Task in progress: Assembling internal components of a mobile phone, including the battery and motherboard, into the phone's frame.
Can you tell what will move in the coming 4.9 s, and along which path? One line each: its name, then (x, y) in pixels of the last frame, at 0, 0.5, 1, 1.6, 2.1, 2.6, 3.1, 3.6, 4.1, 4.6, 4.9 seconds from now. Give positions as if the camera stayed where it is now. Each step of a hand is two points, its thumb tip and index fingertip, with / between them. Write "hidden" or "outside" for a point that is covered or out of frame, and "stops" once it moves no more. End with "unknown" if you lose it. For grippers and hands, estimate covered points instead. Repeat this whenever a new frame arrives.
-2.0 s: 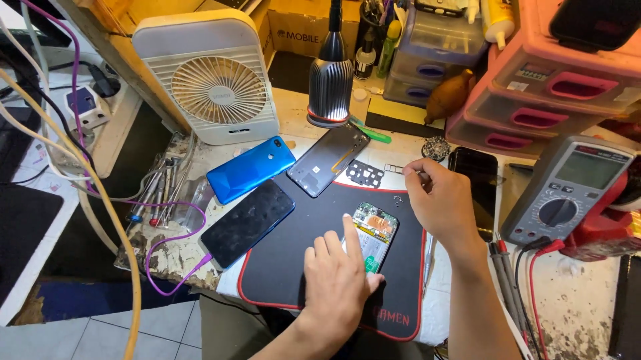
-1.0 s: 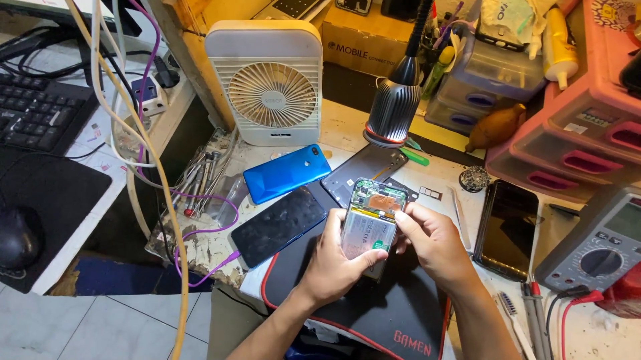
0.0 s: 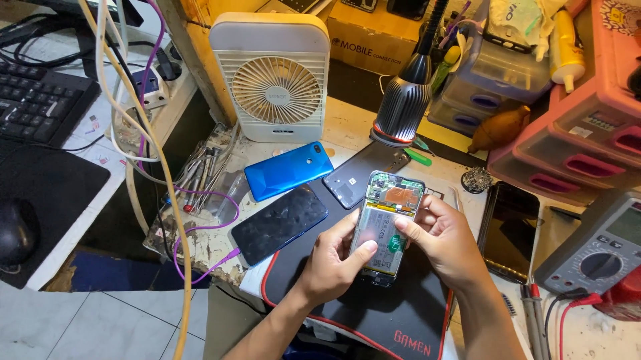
left hand: (375, 241)/(385, 211) (375, 238)/(380, 212) (375, 242)/(388, 217) (379, 244)/(391, 225) (373, 242)/(381, 224) (373, 241)/(386, 222) (377, 248)/(391, 229) (371, 238)/(377, 220) (372, 241)/(379, 218) (371, 243)/(380, 221) (371, 243)/(380, 224)
right hand: (397, 220)/(394, 205) (397, 212)/(396, 206) (397, 214)/(396, 207) (405, 215)/(406, 213) (430, 214)/(423, 208) (409, 217)/(408, 208) (409, 221)/(407, 217) (462, 253)/(440, 270) (483, 239)/(442, 267) (506, 212)/(463, 249) (501, 214)/(459, 251)

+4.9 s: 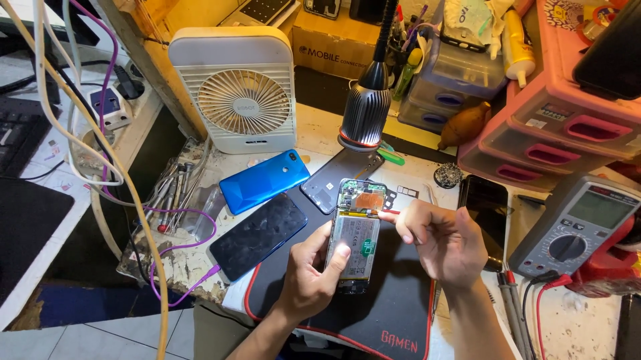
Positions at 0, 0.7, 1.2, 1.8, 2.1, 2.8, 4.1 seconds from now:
opened phone with exposed battery and motherboard: (356, 235) (360, 234) (360, 235) (357, 243) (357, 245) (358, 249) (357, 236)
left hand: (346, 247)/(355, 228) (345, 248)/(355, 225) (346, 246)/(356, 224) (344, 245)/(357, 226) (345, 248)/(359, 228) (346, 252)/(365, 243) (351, 255)/(355, 219)
right hand: (464, 208)/(429, 247) (492, 200)/(454, 239) (487, 217)/(441, 254) (376, 241)/(371, 236) (374, 248)/(370, 234) (370, 260)/(375, 243) (381, 221)/(390, 240)

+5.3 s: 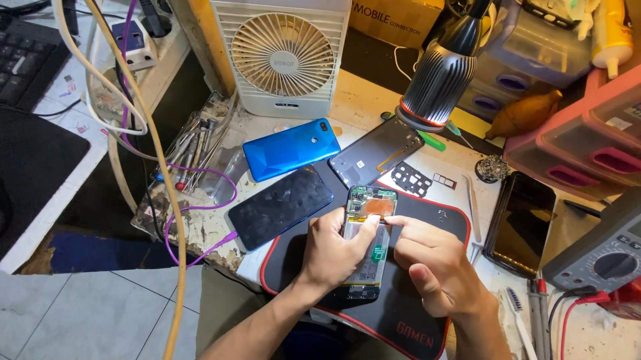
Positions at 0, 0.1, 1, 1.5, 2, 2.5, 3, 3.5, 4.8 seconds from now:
opened phone with exposed battery and motherboard: (366, 243) (366, 242) (364, 244) (365, 234) (399, 239) (412, 266) (412, 266) (406, 263) (398, 262)
metal tweezers: (473, 208) (473, 208) (473, 208) (473, 208) (473, 208) (473, 208) (475, 188) (372, 227) (335, 232)
left hand: (376, 217)/(365, 237) (375, 217)/(370, 231) (374, 220)/(365, 233) (369, 212)/(366, 217) (350, 211)/(373, 222) (361, 221)/(367, 204) (362, 226)/(371, 215) (365, 240)/(369, 237) (335, 234)/(343, 237)
right hand: (418, 266)/(414, 273) (414, 268)/(412, 273) (405, 265)/(409, 272) (389, 225)/(402, 190) (384, 273)/(409, 219) (430, 233)/(426, 223) (468, 194)/(471, 196) (393, 252)/(419, 234) (392, 251)/(380, 252)

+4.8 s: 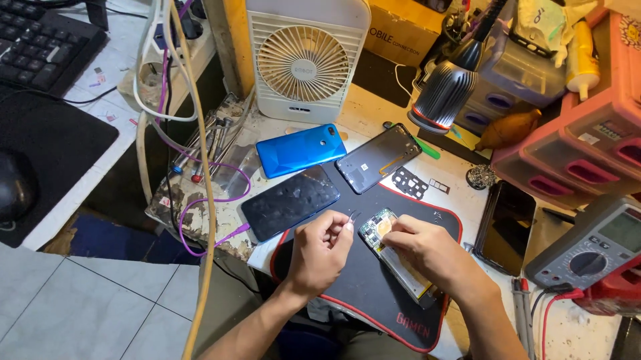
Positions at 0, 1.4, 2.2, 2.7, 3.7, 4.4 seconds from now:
metal tweezers: (346, 224) (375, 253) (380, 250) (382, 249) (418, 275) hidden
left hand: (346, 226)/(353, 229) (375, 237)/(382, 240) (378, 237)/(386, 238) (377, 228)/(386, 232) (410, 277)/(414, 282) (413, 303)/(404, 311)
right hand: (394, 246)/(383, 247) (406, 248)/(421, 254) (406, 248)/(421, 252) (406, 248)/(423, 252) (382, 267)/(412, 229) (386, 271)/(409, 243)

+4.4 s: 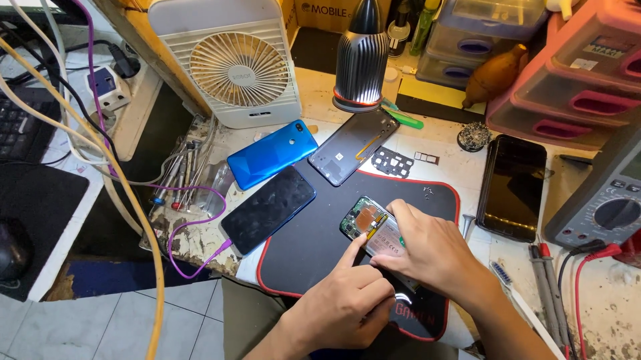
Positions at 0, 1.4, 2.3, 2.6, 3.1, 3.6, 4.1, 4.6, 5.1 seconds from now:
metal tweezers: hidden hidden hidden (350, 273) (342, 258) (344, 254) (345, 250) (346, 246) hidden
left hand: (387, 295)/(378, 305) (370, 291)/(356, 292) (368, 296)/(354, 291) (342, 266)/(354, 276) (349, 251)/(346, 242) (345, 249)/(343, 264) (349, 250)/(345, 264) (348, 246)/(344, 253) (352, 225)/(349, 240)
right hand: (376, 261)/(396, 226) (377, 261)/(383, 213) (374, 259)/(379, 211) (376, 258)/(380, 199) (376, 259)/(380, 202) (377, 260)/(381, 203) (376, 259)/(381, 203) (376, 261)/(380, 206) (376, 258)/(377, 202)

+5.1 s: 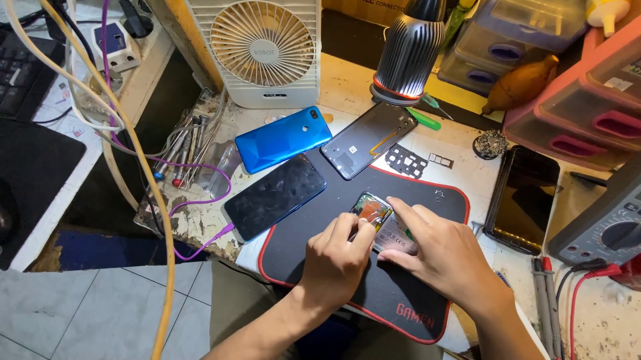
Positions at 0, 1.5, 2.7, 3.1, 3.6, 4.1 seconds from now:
left hand: (364, 223)/(361, 238) (364, 219)/(360, 232) (363, 236)/(362, 237) (365, 231)/(367, 235) stops
right hand: (382, 257)/(389, 201) (382, 257)/(389, 202) (390, 231)/(405, 208) (387, 231)/(388, 208) (383, 236)/(392, 206) (384, 239)/(393, 207)

